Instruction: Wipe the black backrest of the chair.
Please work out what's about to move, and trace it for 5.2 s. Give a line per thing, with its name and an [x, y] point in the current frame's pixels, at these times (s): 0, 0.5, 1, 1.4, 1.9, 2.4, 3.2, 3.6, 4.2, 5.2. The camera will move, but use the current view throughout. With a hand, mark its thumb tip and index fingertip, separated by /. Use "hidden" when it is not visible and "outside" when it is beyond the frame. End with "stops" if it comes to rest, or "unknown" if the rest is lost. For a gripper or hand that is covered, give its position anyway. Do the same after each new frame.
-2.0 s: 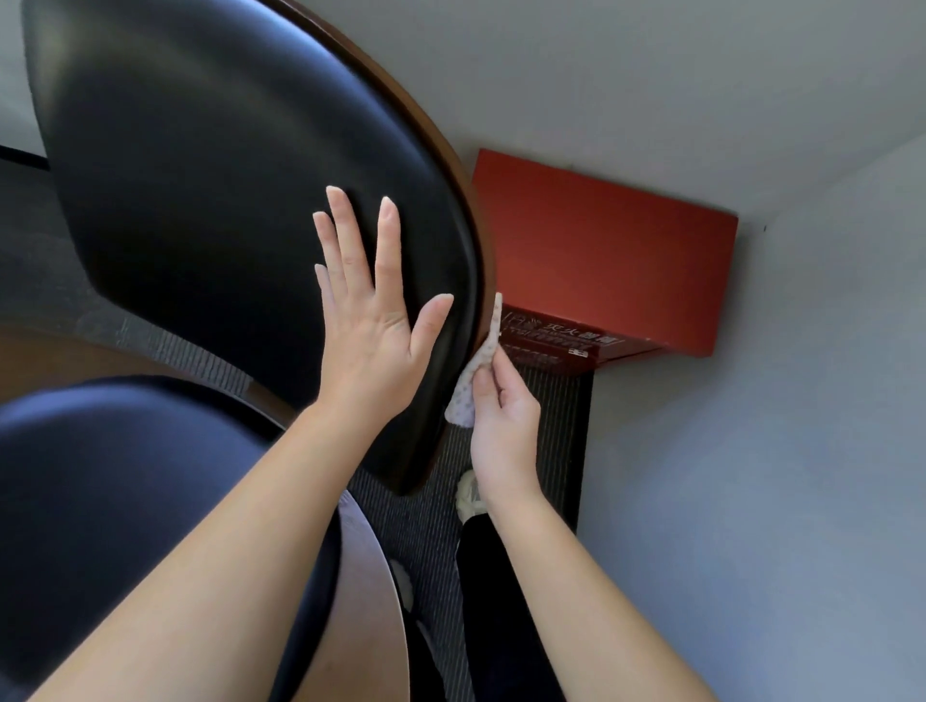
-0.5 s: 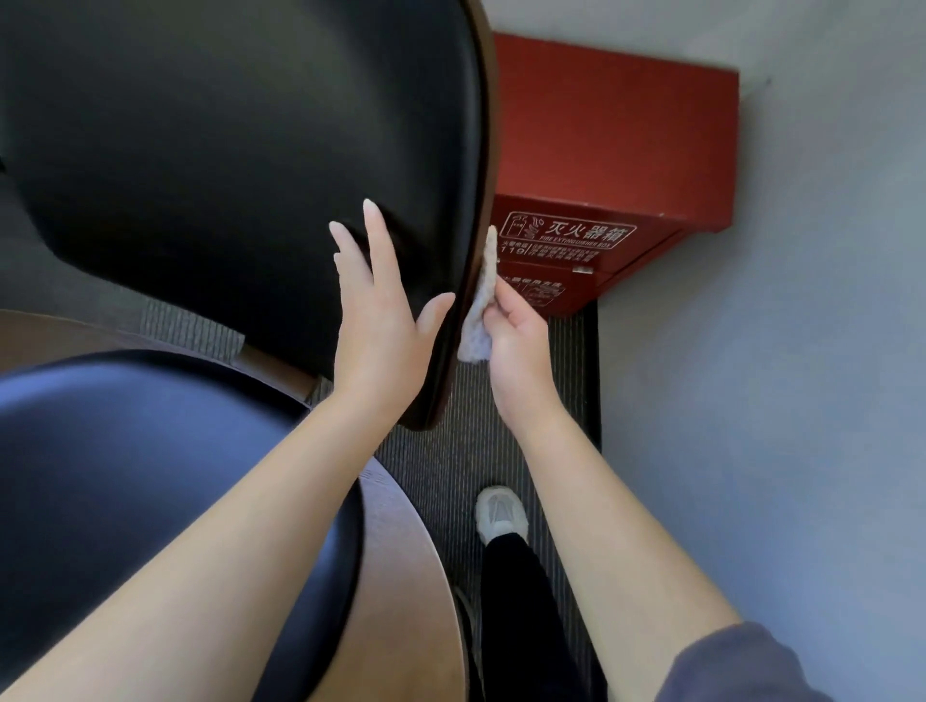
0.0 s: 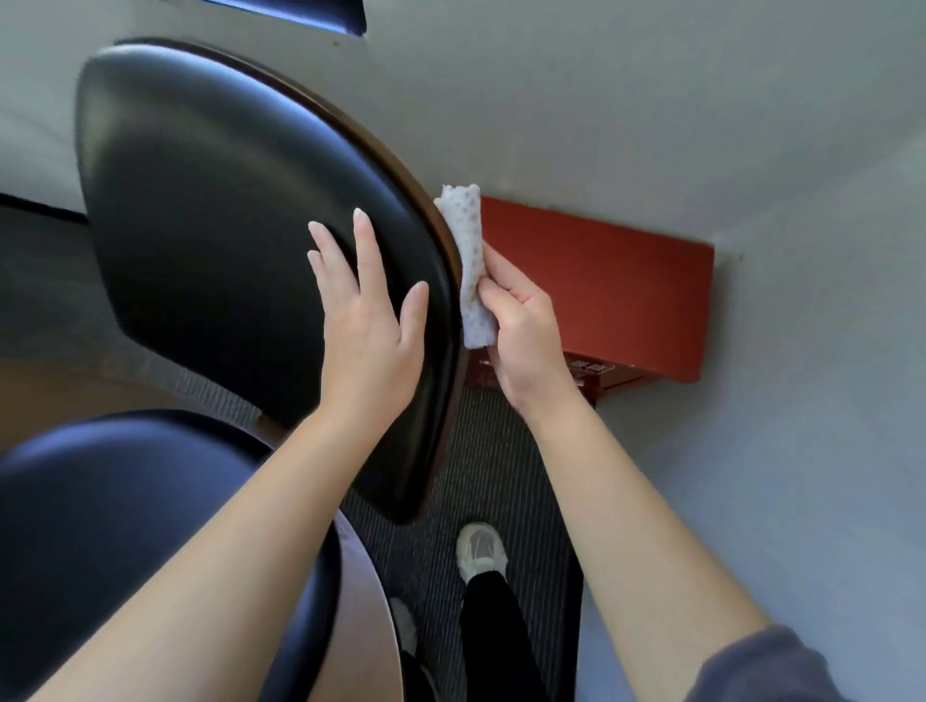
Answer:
white dotted cleaning cloth: [467, 261] [415, 175] [384, 138] [305, 77] [180, 29] [92, 62] [119, 224] [132, 285] [131, 332] [106, 363]
left hand: [421, 280]/[357, 212] [414, 237]/[327, 179] [420, 234]/[329, 179] [330, 155]/[226, 124] [255, 137]/[151, 132] [185, 195]/[89, 178] [179, 277]/[93, 283] [199, 315]/[126, 322] [195, 337]/[145, 345] [100, 367]/[103, 368]
right hand: [476, 279]/[458, 237] [432, 208]/[405, 173] [407, 165]/[378, 145] [333, 106]/[297, 94] [216, 51]/[181, 59] [141, 62]/[106, 88] [119, 217]/[137, 232] [126, 284]/[146, 289] [129, 334]/[148, 319] [99, 321]/[109, 295]

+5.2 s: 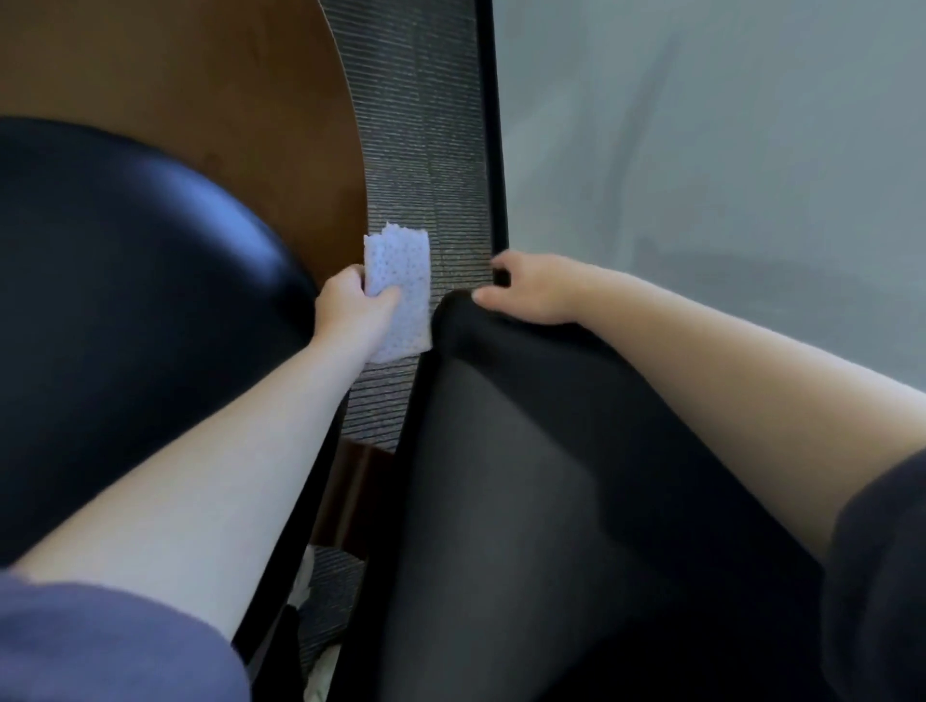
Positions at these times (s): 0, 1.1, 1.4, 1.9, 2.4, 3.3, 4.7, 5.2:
white dotted cleaning cloth: [399, 287] [421, 314] [400, 377] [401, 403] [462, 275] [584, 308] outside [304, 597]
left hand: [394, 286]/[388, 279] [426, 323]/[453, 334] [416, 356]/[422, 361] [398, 372]/[432, 379] [442, 255]/[482, 280] [575, 323]/[596, 306] [225, 640]/[254, 612] [200, 660]/[231, 538]
right hand: [471, 292]/[493, 266] [462, 327]/[513, 315] [463, 326]/[515, 313] [463, 326]/[511, 302] [466, 320]/[508, 302] [682, 349]/[683, 330] outside [301, 625]/[306, 602]

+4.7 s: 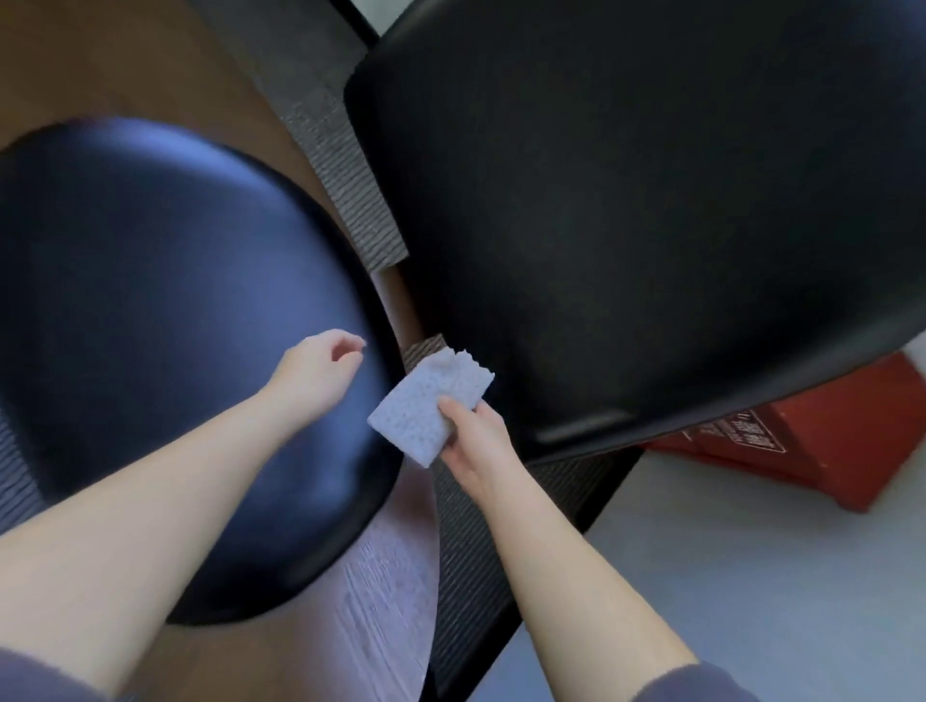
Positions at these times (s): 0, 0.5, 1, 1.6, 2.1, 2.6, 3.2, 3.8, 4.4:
white dotted cleaning cloth: [430, 404] [420, 375] [427, 342] [463, 424] [491, 469] [560, 466] [693, 444] [588, 365] [487, 421]
left hand: [352, 350]/[363, 341] [374, 418]/[339, 351] [375, 419]/[339, 353] [376, 424]/[343, 355] [377, 449]/[349, 373] [364, 495]/[352, 417] [392, 500]/[395, 447] [396, 474]/[399, 434] [368, 482]/[384, 420]
right hand: [440, 402]/[436, 387] [427, 386]/[425, 381] [427, 359]/[434, 342] [456, 447]/[478, 427] [486, 486]/[512, 449] [553, 477]/[576, 437] [658, 462]/[708, 424] [589, 432]/[578, 377] [504, 476]/[497, 453]

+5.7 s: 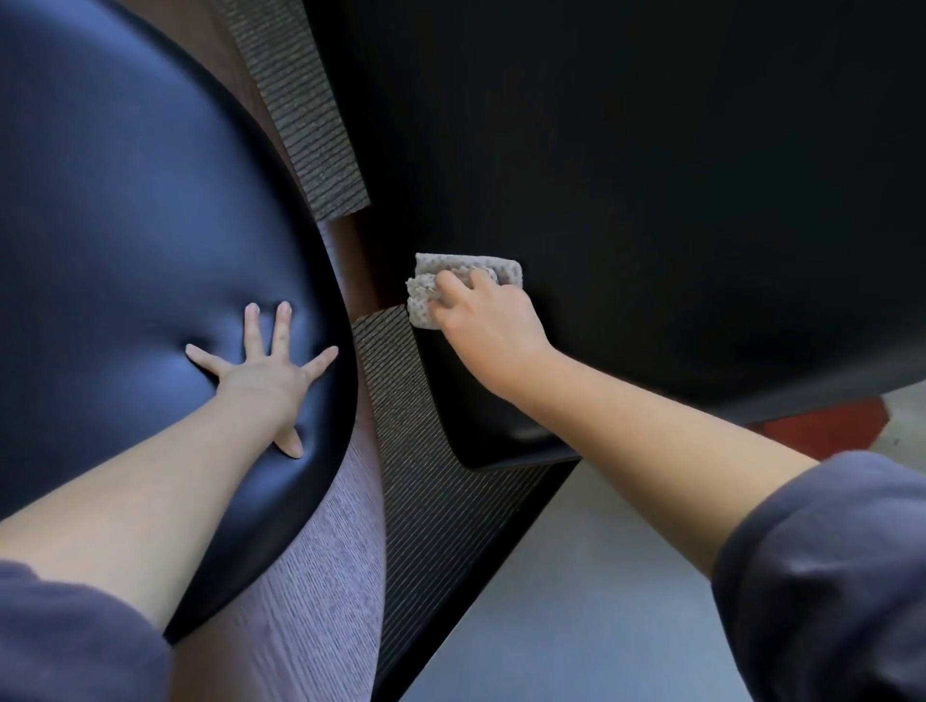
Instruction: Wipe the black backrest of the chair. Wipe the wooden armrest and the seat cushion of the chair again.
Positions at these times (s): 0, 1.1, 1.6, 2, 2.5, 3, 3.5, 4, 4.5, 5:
white dotted cleaning cloth: [456, 282] [353, 498] [359, 441] [359, 382] [362, 393] [375, 506] outside outside outside outside
left hand: [299, 457]/[332, 347] [270, 522]/[283, 417] [272, 524]/[289, 407] [319, 471]/[292, 376] [318, 472]/[292, 376] [315, 473]/[292, 379] [59, 657]/[113, 544] outside/[39, 567] outside outside
right hand: [463, 326]/[447, 300] [362, 535]/[339, 486] [382, 465]/[375, 419] [365, 380]/[357, 374] [370, 398]/[347, 404] [388, 508]/[365, 518] outside outside outside/[0, 698] outside

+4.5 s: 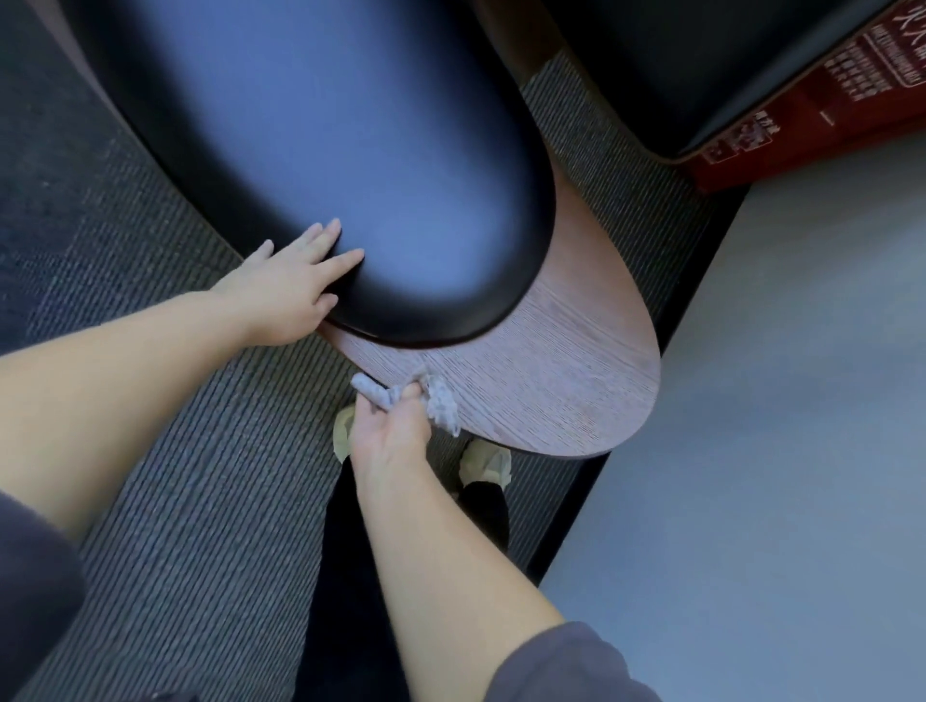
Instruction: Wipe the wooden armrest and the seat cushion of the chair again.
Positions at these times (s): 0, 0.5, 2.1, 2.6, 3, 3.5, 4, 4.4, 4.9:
white dotted cleaning cloth: [420, 397] [392, 384] [53, 82] outside outside outside [29, 21] [51, 29] outside
left hand: [330, 288]/[355, 242] [315, 283]/[347, 230] outside outside outside outside [22, 35]/[40, 14] [49, 35]/[35, 17] outside
right hand: [409, 378]/[408, 381] [380, 364]/[381, 363] [46, 78]/[68, 94] outside outside outside [152, 7]/outside outside outside

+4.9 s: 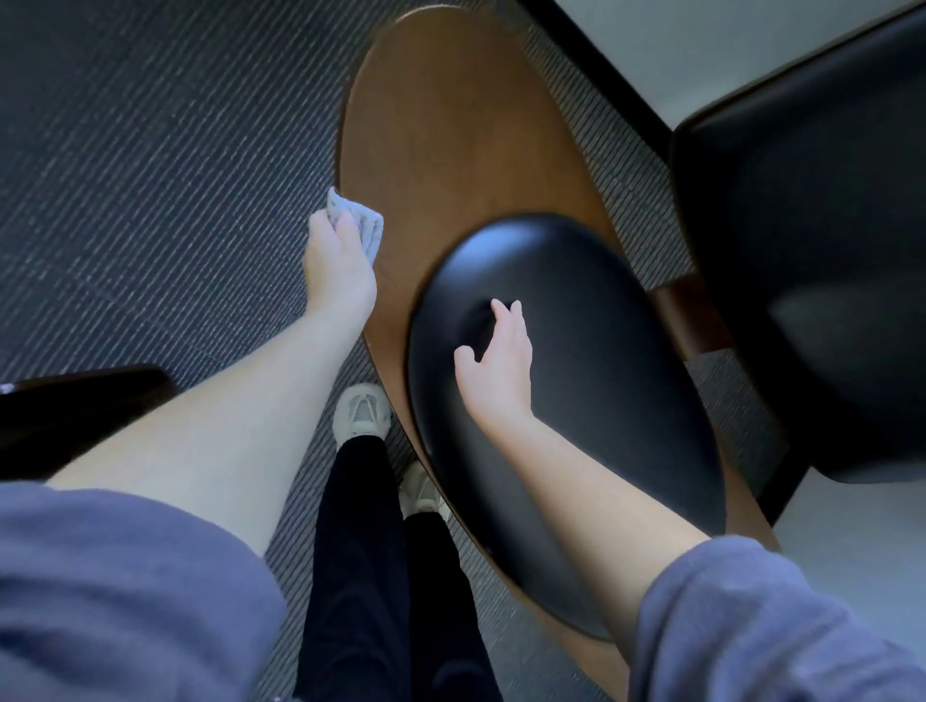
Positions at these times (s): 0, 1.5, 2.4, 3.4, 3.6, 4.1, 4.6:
white dotted cleaning cloth: [359, 224] [578, 176] [633, 287] [597, 209] [586, 181] [544, 100] [433, 18]
left hand: [337, 213]/[350, 220] [587, 167]/[568, 143] [643, 281]/[631, 272] [612, 210]/[584, 188] [601, 180]/[573, 156] [556, 102]/[525, 67] [448, 32]/[398, 12]
right hand: [474, 350]/[498, 300] [579, 356]/[618, 338] [581, 384]/[613, 366] [583, 388]/[610, 369] [585, 389]/[606, 372] [574, 342]/[609, 332] [498, 299]/[539, 266]

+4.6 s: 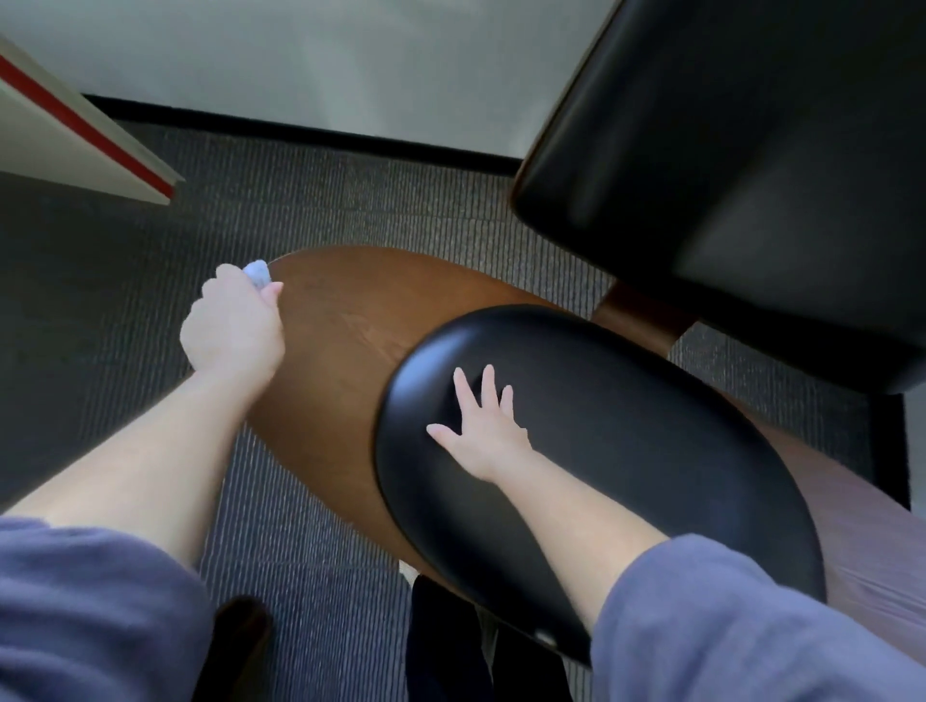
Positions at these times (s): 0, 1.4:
white dotted cleaning cloth: [258, 275] [518, 441]
left hand: [271, 278]/[232, 287] [458, 442]/[474, 433]
right hand: [434, 424]/[460, 371] [540, 436]/[538, 427]

